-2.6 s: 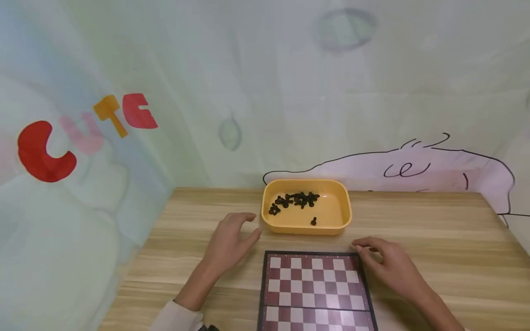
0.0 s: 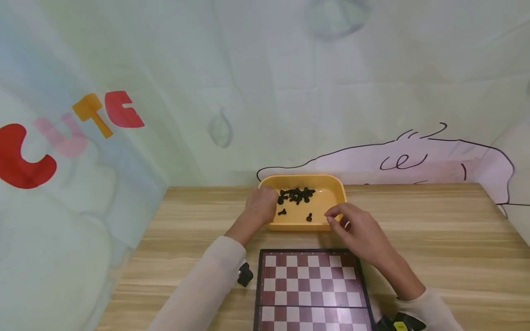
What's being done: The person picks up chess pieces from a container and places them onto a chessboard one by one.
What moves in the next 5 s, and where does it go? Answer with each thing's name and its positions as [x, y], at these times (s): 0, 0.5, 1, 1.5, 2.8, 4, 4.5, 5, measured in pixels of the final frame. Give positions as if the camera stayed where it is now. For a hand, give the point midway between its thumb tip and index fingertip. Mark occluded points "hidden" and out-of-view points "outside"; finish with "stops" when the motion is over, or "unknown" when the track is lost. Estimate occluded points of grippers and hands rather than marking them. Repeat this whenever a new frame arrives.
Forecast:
black chess pawn: [282, 212] [280, 221] hidden hidden hidden [272, 255] [272, 263] [271, 267]
left hand: [262, 207] [266, 217] [269, 216] [269, 213] [266, 230] [264, 255] [263, 262] [262, 266]
right hand: [316, 218] [317, 217] [319, 216] [319, 216] [317, 216] [325, 205] stops

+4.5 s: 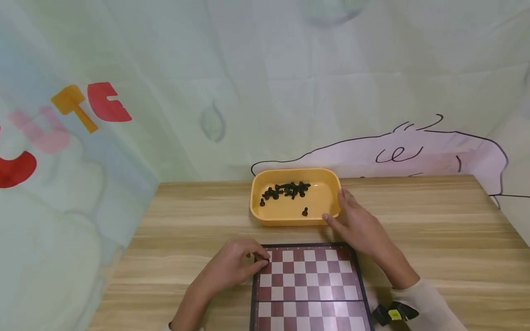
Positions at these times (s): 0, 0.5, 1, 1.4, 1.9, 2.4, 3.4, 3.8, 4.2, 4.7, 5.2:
left hand: [258, 260] [258, 264] [259, 266] [256, 247] [253, 222] [254, 201] [258, 185] [259, 189] [260, 188] [259, 183] [256, 183]

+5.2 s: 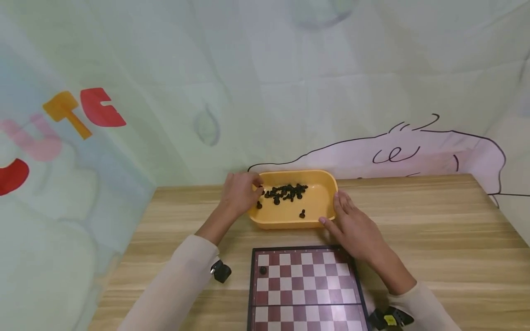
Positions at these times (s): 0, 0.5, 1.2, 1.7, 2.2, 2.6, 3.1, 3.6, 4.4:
black chess piece: [263, 192] [263, 197] [268, 211] [269, 227] [265, 241] [264, 246] [265, 251] [264, 253] [264, 256]
left hand: [253, 186] [254, 194] [257, 207] [259, 224] [256, 236] [257, 244] [256, 247] [255, 250] [255, 253]

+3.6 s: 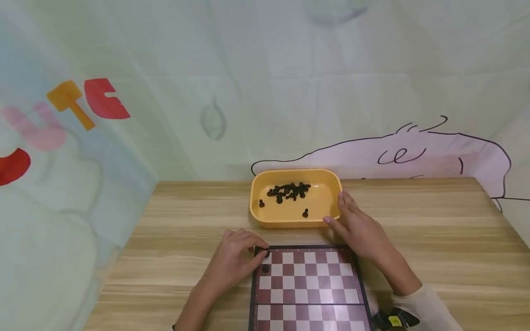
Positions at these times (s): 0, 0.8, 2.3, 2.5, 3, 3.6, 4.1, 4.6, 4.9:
left hand: [258, 249] [258, 253] [258, 253] [257, 250] [253, 237] [248, 214] [249, 200] [251, 195] [253, 196]

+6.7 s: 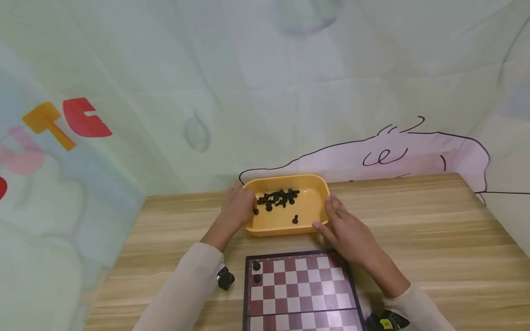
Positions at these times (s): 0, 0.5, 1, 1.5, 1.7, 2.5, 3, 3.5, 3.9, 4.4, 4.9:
black chess pawn: [256, 211] [254, 203] [256, 203] [259, 201] [260, 201] [262, 212] [263, 221] [262, 232] [262, 244] [263, 254] [264, 263]
left hand: [245, 213] [245, 206] [249, 203] [252, 201] [253, 201] [252, 208] [254, 219] [252, 230] [252, 242] [254, 252] [256, 261]

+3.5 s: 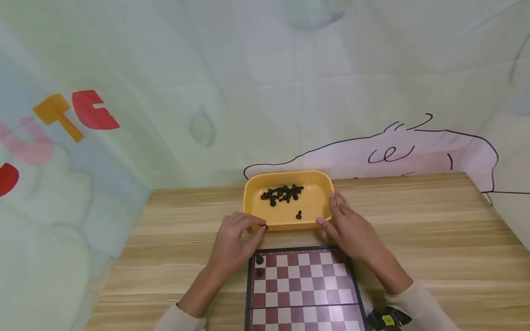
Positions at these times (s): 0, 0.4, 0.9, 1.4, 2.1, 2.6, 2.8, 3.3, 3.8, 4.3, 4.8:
black chess pawn: [266, 227] [266, 239] [267, 249] [268, 257] [269, 265] [271, 270] stops
left hand: [256, 225] [256, 237] [257, 246] [260, 255] [260, 262] [263, 268] stops

